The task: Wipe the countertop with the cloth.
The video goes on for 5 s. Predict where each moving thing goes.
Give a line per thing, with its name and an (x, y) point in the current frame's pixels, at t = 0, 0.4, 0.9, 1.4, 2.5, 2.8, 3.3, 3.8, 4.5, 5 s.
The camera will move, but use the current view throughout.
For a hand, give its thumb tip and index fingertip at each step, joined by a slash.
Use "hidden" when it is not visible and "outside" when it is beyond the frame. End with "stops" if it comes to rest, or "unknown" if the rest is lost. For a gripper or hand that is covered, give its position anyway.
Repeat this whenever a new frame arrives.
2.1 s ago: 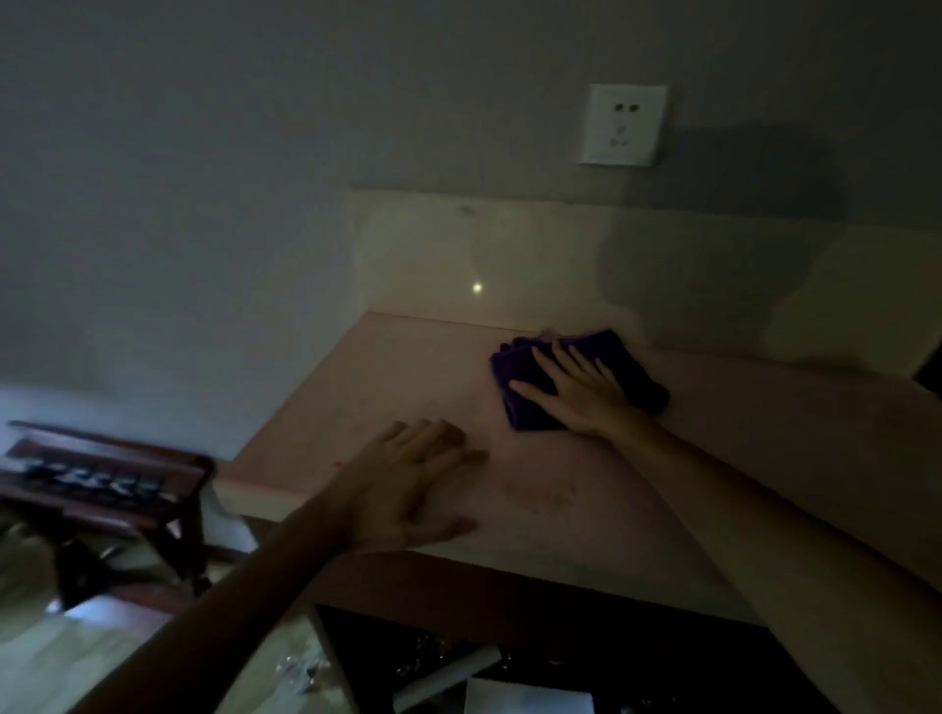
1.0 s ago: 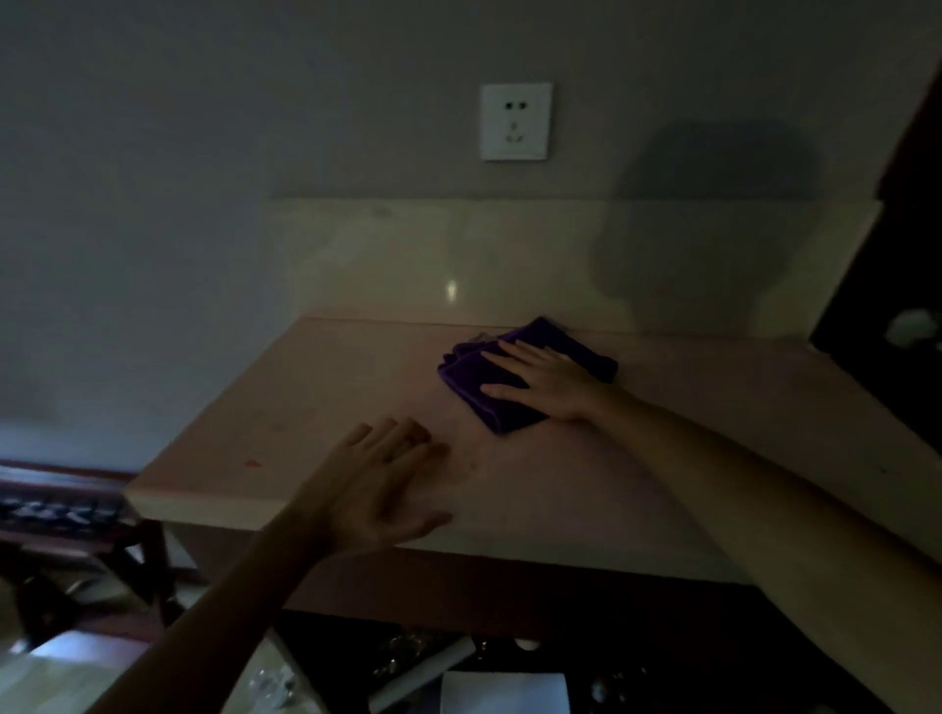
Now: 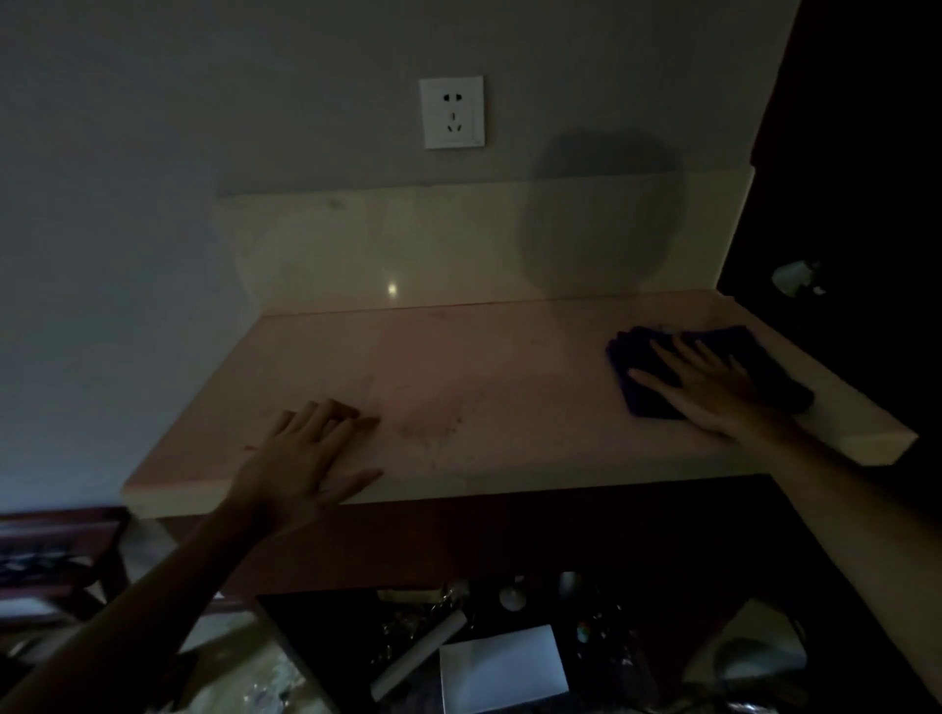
purple cloth: (704, 371) (438, 368) (227, 400) (418, 404) (749, 394) (508, 402) (141, 449) (242, 426) (704, 362) (779, 386)
left hand: (373, 465)/(369, 422) (313, 479)/(317, 446) (219, 519)/(220, 489) (347, 459)/(329, 446) (435, 443)/(426, 425) (275, 446)/(275, 433) (37, 473)/(58, 463) (199, 451)/(208, 440) (674, 380)/(659, 350) (732, 420)/(703, 409)
right hand: (634, 371)/(654, 339) (386, 387)/(402, 347) (187, 436)/(181, 396) (386, 432)/(376, 386) (707, 385)/(701, 347) (448, 411)/(465, 370) (75, 483)/(117, 427) (239, 420)/(245, 388) (689, 360)/(674, 338) (768, 382)/(752, 358)

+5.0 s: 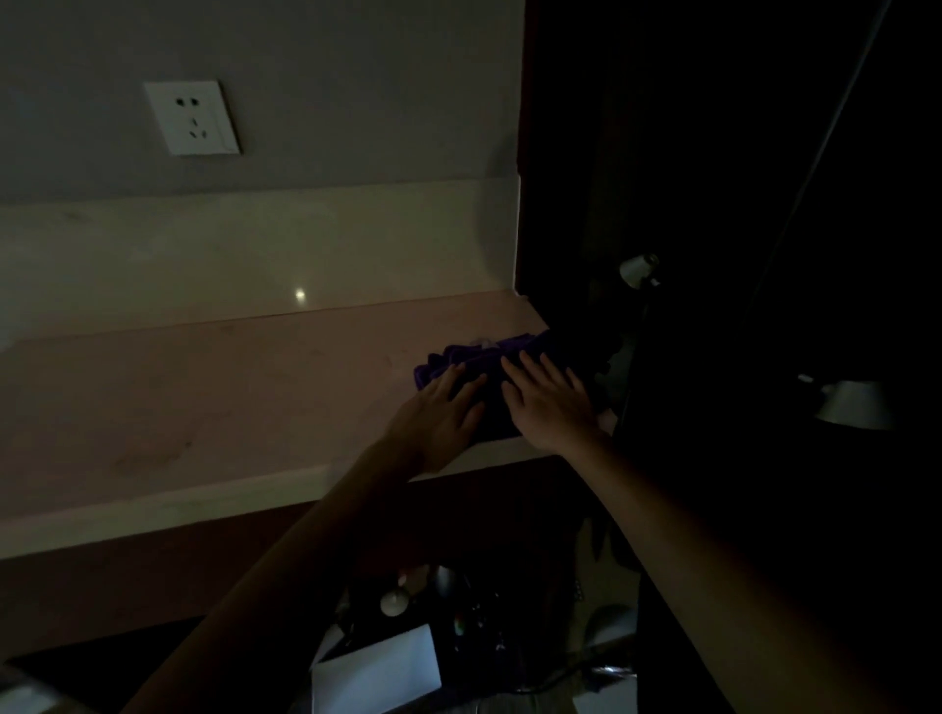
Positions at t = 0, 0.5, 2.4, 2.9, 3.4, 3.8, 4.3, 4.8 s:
left hand: (471, 417)/(465, 407) (378, 462)/(383, 448) unknown
right hand: (505, 379)/(506, 356) (397, 449)/(393, 422) outside outside unknown

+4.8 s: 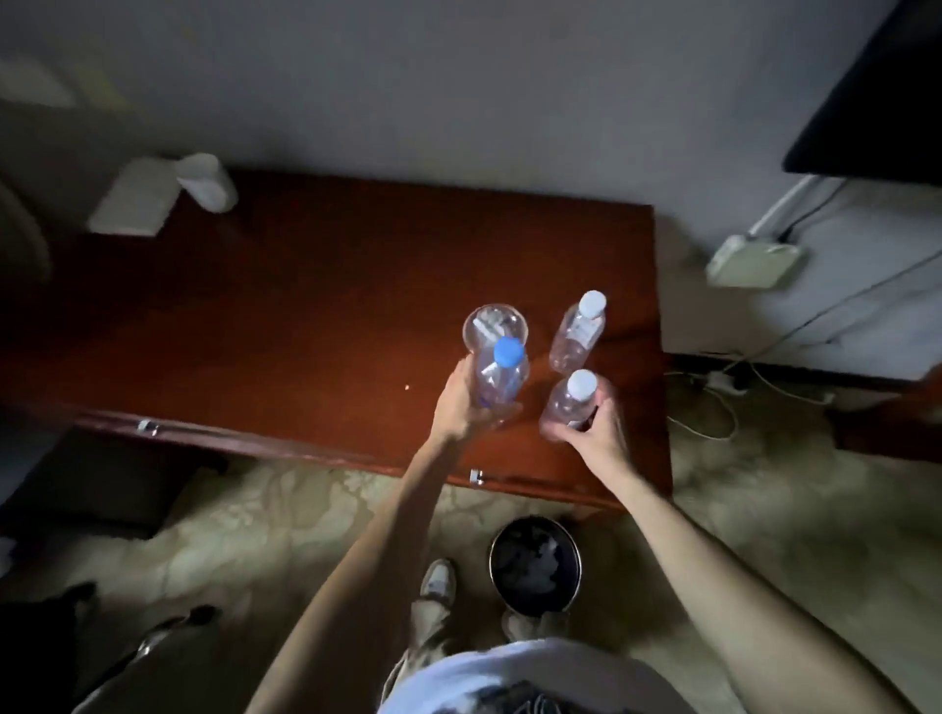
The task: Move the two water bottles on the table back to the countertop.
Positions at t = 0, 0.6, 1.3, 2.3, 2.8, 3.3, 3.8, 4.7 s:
tall water bottle with blue cap: (499, 383) (689, 484) outside outside outside outside outside outside
small water bottle with white cap: (570, 406) (811, 617) outside outside outside outside hidden outside
left hand: (522, 410)/(493, 370) (722, 511)/(706, 477) outside outside outside outside unknown
right hand: (542, 431)/(581, 385) (766, 584)/(816, 605) outside outside outside outside unknown

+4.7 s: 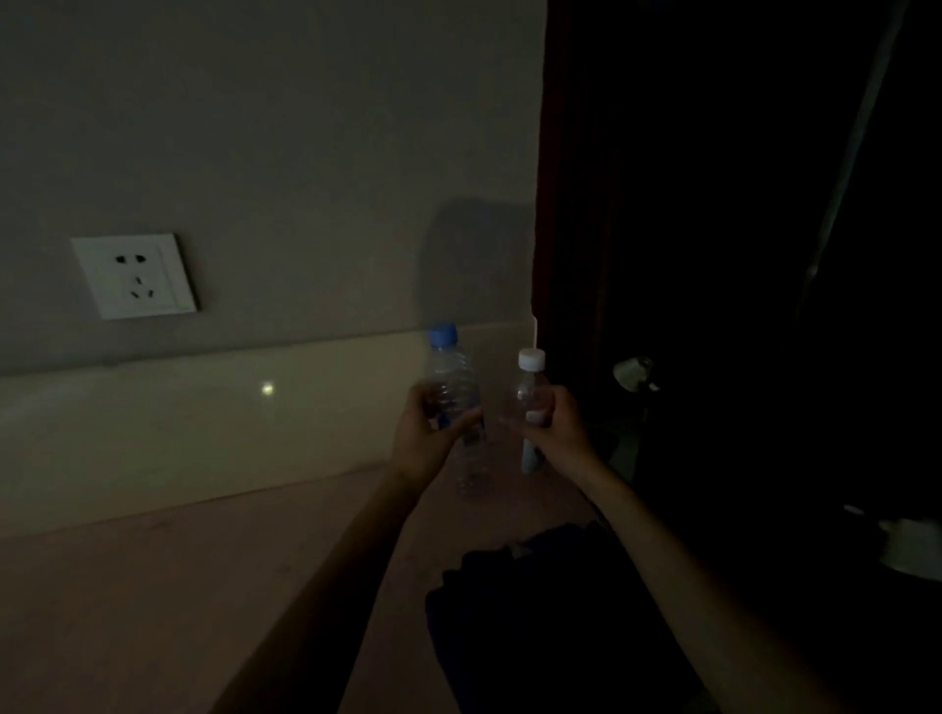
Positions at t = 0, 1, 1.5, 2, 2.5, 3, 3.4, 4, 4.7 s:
left hand: (478, 414)/(448, 392) (478, 431)/(429, 390) outside unknown
right hand: (505, 424)/(532, 399) (517, 426)/(539, 408) outside outside outside unknown

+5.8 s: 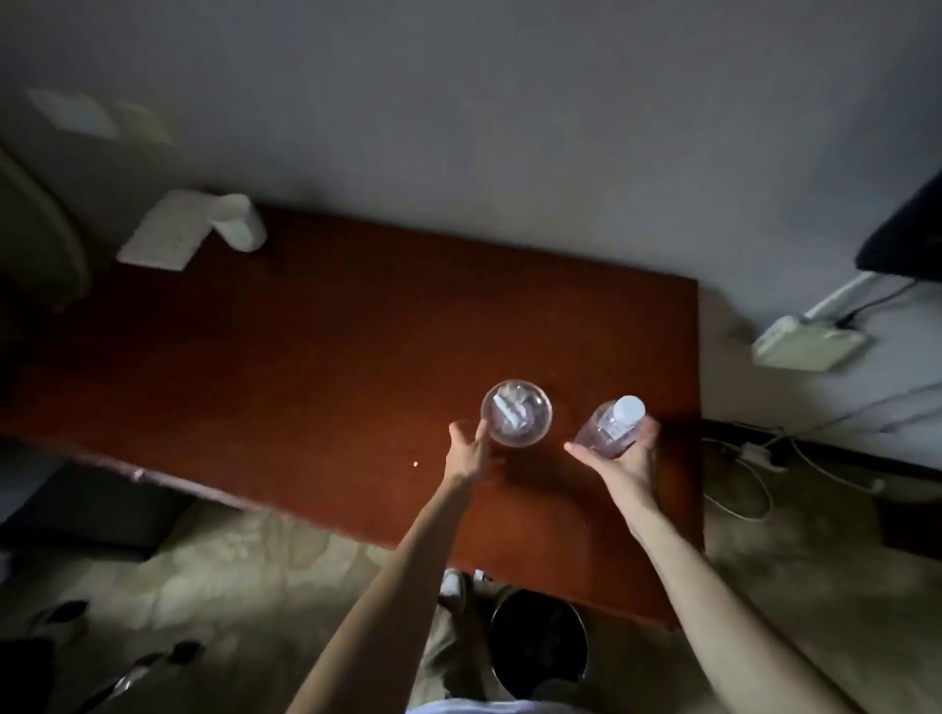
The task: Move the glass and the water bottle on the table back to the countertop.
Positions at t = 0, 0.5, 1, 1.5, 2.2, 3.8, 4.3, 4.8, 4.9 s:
small water bottle with white cap: (608, 428) (647, 484) outside outside outside hidden hidden hidden hidden
round clear glass dish: (517, 412) (612, 481) (730, 565) outside outside hidden hidden hidden hidden
right hand: (568, 450)/(625, 419) (608, 470)/(648, 467) outside outside outside unknown

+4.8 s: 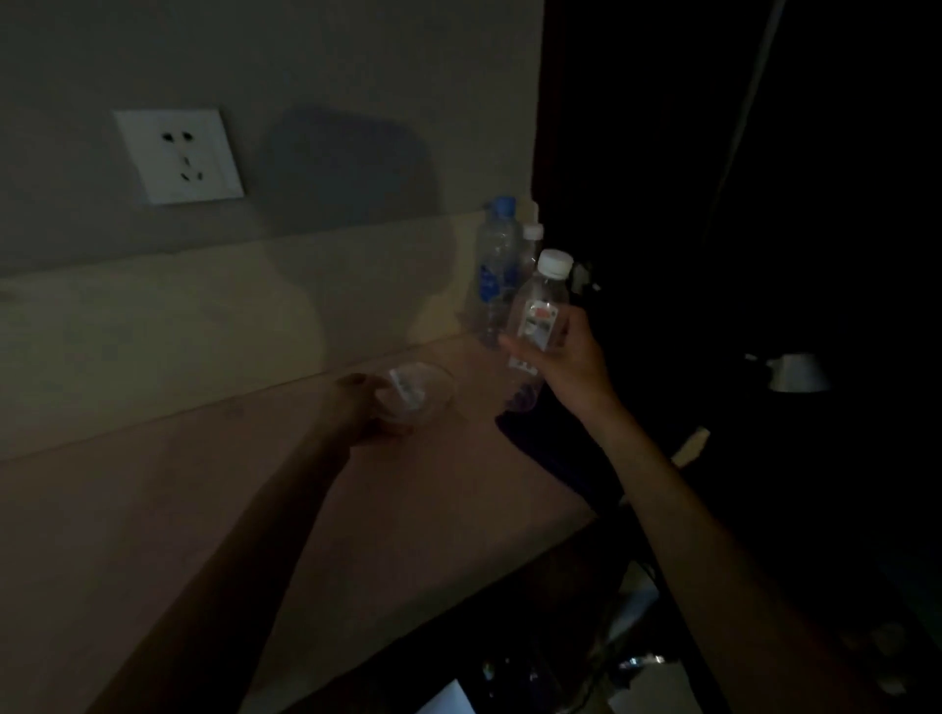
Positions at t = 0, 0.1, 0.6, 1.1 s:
small water bottle with white cap: (536, 330) (508, 302) (445, 293) (445, 295)
round clear glass dish: (414, 393) (411, 376) (391, 358) (399, 355)
left hand: (385, 380)/(395, 384) (385, 367)/(394, 374) (359, 351)/(371, 357) (368, 348)/(381, 361)
right hand: (505, 341)/(539, 316) (483, 317)/(511, 293) (422, 307)/(444, 282) (421, 311)/(447, 293)

